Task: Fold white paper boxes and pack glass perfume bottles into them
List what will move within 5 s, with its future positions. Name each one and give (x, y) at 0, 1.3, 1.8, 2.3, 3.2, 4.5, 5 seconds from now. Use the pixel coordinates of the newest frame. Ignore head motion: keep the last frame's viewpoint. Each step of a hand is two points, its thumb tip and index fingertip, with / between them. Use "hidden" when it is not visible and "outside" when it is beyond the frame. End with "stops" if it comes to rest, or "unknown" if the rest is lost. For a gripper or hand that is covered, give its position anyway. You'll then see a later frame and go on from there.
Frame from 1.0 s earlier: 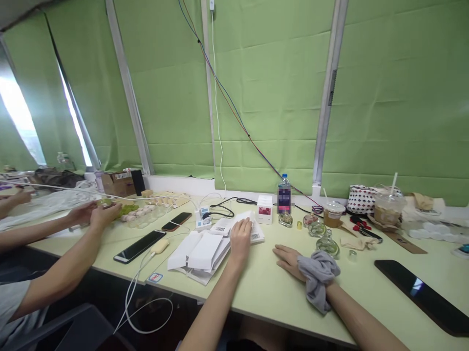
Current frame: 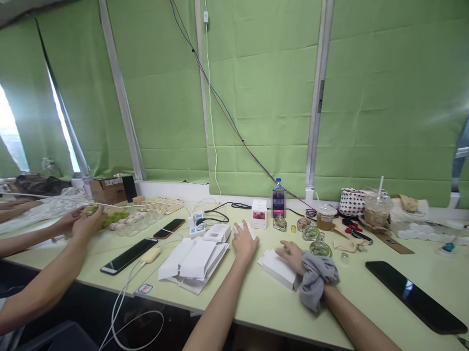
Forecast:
white carton with flower picture: (247, 232) (274, 231) (283, 228) (277, 248) (253, 242) (278, 232) (281, 230)
plain white paper box insert: (278, 268) (284, 273) (284, 273) (284, 273) (281, 264) (290, 259) (290, 259)
left hand: (256, 238)/(243, 222) (268, 245)/(261, 221) (271, 238)/(265, 224) (270, 233)/(273, 233) (249, 232)/(247, 231) (277, 246)/(271, 230) (271, 245)/(265, 225)
right hand: (277, 251)/(279, 243) (283, 236)/(282, 246) (296, 227)/(295, 228) (288, 232)/(284, 237) (284, 248)/(279, 239) unknown

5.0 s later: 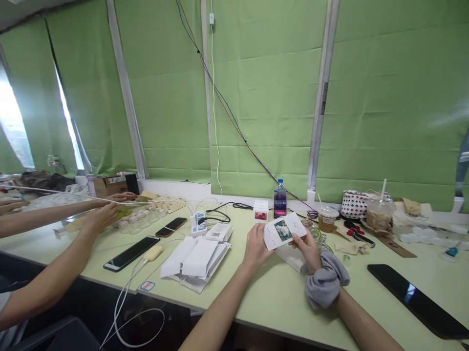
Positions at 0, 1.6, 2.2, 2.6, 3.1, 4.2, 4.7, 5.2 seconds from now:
white carton with flower picture: (284, 230) (272, 227) (274, 230) (276, 229) (276, 229) (274, 227) stops
left hand: (273, 245)/(268, 225) (264, 229)/(263, 226) (269, 232)/(270, 224) (279, 252)/(271, 226) (278, 249)/(270, 226) stops
right hand: (292, 233)/(294, 228) (284, 242)/(286, 226) (286, 241)/(283, 229) (291, 235)/(286, 226) (290, 236)/(285, 228) (290, 238)/(283, 225) stops

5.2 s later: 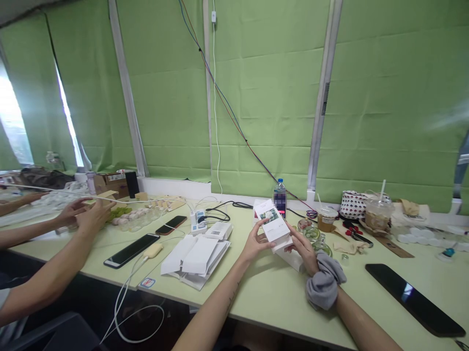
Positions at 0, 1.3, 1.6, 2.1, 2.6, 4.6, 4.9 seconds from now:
white carton with flower picture: (273, 224) (274, 224) (274, 223) (274, 223) (276, 226) (274, 229) (272, 239)
left hand: (276, 246)/(268, 220) (275, 242)/(270, 223) (276, 245)/(270, 223) (277, 246)/(271, 225) (273, 241)/(273, 229) (267, 237)/(260, 215) (276, 250)/(276, 232)

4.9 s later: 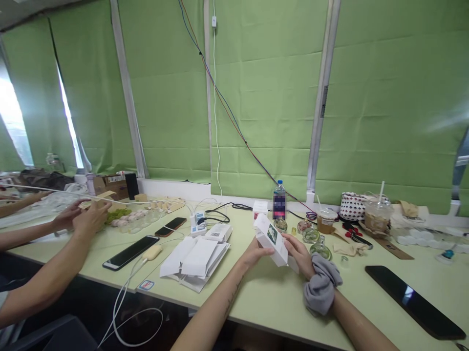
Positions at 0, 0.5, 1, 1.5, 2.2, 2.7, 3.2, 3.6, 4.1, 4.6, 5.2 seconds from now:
white carton with flower picture: (272, 241) (273, 239) (273, 247) (266, 263) (268, 265) (264, 266) stops
plain white paper box insert: (292, 263) (292, 263) (292, 263) (292, 263) (292, 263) (291, 251) (293, 249) (310, 242) (324, 260) (316, 274) (318, 282)
left hand: (275, 251)/(276, 233) (280, 258)/(271, 231) (279, 262)/(261, 230) (273, 277)/(251, 248) (277, 276)/(252, 251) (274, 282)/(244, 250) (267, 293)/(261, 282) (303, 282)/(304, 261) (324, 287)/(303, 246) (319, 303)/(284, 244) (305, 282)/(300, 260)

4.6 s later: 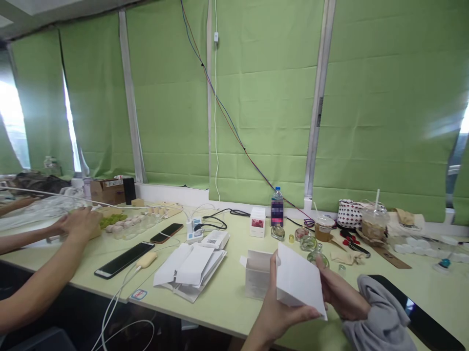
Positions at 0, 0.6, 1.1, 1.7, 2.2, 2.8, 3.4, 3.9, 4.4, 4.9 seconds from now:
white carton with flower picture: (259, 276) (259, 276) (259, 276) (258, 281) (262, 284) (266, 288) (267, 286) (265, 284) (266, 281) (263, 270)
plain white paper box insert: (300, 281) (304, 294) (308, 293) (263, 256) (261, 257) (273, 264) (267, 271) (266, 278) (266, 276) hidden
left hand: (314, 313)/(280, 252) (301, 292)/(296, 269) (286, 295)/(282, 272) (269, 286)/(246, 257) unknown

